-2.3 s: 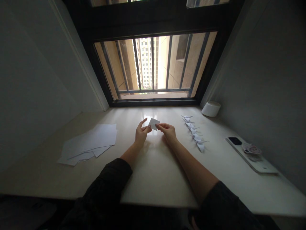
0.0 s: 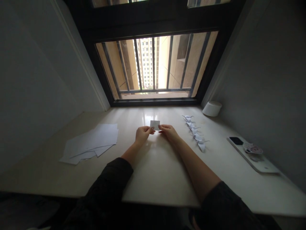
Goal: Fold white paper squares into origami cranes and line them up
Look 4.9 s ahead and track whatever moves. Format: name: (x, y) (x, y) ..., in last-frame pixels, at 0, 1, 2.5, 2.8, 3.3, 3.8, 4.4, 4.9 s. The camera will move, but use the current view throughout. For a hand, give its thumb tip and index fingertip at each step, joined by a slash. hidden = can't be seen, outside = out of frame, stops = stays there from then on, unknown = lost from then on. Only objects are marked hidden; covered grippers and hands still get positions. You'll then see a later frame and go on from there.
left hand: (154, 127)/(155, 131) (153, 127)/(153, 123) (154, 126)/(153, 123) (154, 126)/(151, 123) (156, 127)/(153, 124) (156, 127)/(156, 129) stops
right hand: (159, 126)/(157, 128) (157, 128)/(157, 125) (158, 125)/(159, 123) (159, 125)/(162, 124) (159, 124)/(162, 123) (158, 127)/(163, 125) (160, 125)/(164, 126) (162, 123)/(162, 121)

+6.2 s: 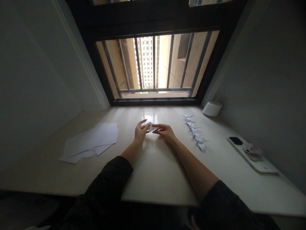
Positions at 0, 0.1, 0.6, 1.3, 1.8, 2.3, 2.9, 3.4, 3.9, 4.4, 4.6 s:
left hand: (150, 124)/(147, 120) (151, 124)/(146, 118) (155, 127)/(154, 124) (153, 125)/(152, 124) (152, 124)/(152, 123) (151, 124)/(151, 124) (152, 124)/(147, 123) (154, 126)/(153, 127) (155, 127)/(154, 129) (153, 125)/(153, 127) (152, 124)/(153, 127)
right hand: (153, 132)/(153, 126) (154, 131)/(153, 126) (156, 127)/(156, 123) (157, 126)/(158, 121) (158, 125)/(157, 122) (157, 125)/(157, 123) (158, 125)/(158, 123) (156, 127)/(156, 122) (155, 129)/(157, 130) (157, 127)/(155, 127) (158, 126)/(155, 128)

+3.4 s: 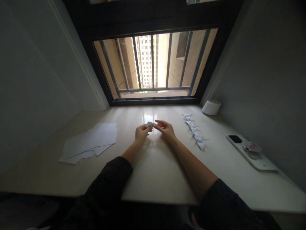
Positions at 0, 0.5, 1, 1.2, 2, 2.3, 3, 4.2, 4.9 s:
folded white origami paper: (150, 125) (151, 126) (151, 125) (151, 125) (151, 126) (152, 126) (151, 126) (151, 124) (154, 129)
left hand: (153, 126)/(152, 127) (154, 126)/(153, 129) (153, 125)/(152, 127) (152, 124)/(152, 127) (150, 123)/(153, 126) (151, 124)/(153, 127) (148, 122)/(151, 128) (154, 127)/(152, 119) (157, 131)/(157, 128)
right hand: (155, 126)/(155, 122) (155, 129)/(156, 130) (156, 126)/(154, 127) (157, 126)/(155, 127) (154, 127)/(154, 122) (156, 125)/(155, 123) (154, 129)/(153, 124) (155, 128)/(156, 127) (157, 128)/(154, 125)

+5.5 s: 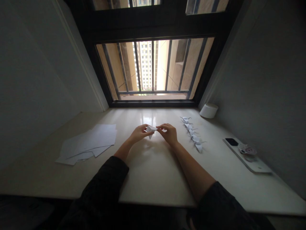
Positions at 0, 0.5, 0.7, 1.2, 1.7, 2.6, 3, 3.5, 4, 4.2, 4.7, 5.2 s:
left hand: (154, 133)/(153, 130) (152, 133)/(151, 130) (151, 131)/(150, 129) (150, 130)/(150, 123) (151, 131)/(151, 126) (148, 125)/(147, 121) (151, 129)/(151, 122) (154, 131)/(154, 123) (155, 131)/(155, 126) (155, 131)/(155, 126) (155, 131)/(157, 128) (152, 127)/(152, 124)

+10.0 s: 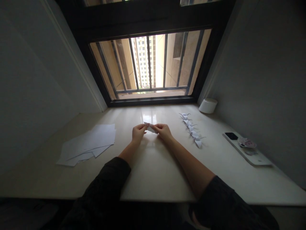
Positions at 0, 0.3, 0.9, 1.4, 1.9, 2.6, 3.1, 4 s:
left hand: (150, 124)/(149, 125) (149, 124)/(150, 125) (145, 122)/(147, 122) (139, 121)/(142, 120) (152, 126)/(153, 126) (145, 121)/(147, 121) (144, 121)/(145, 122) (140, 119)/(143, 120)

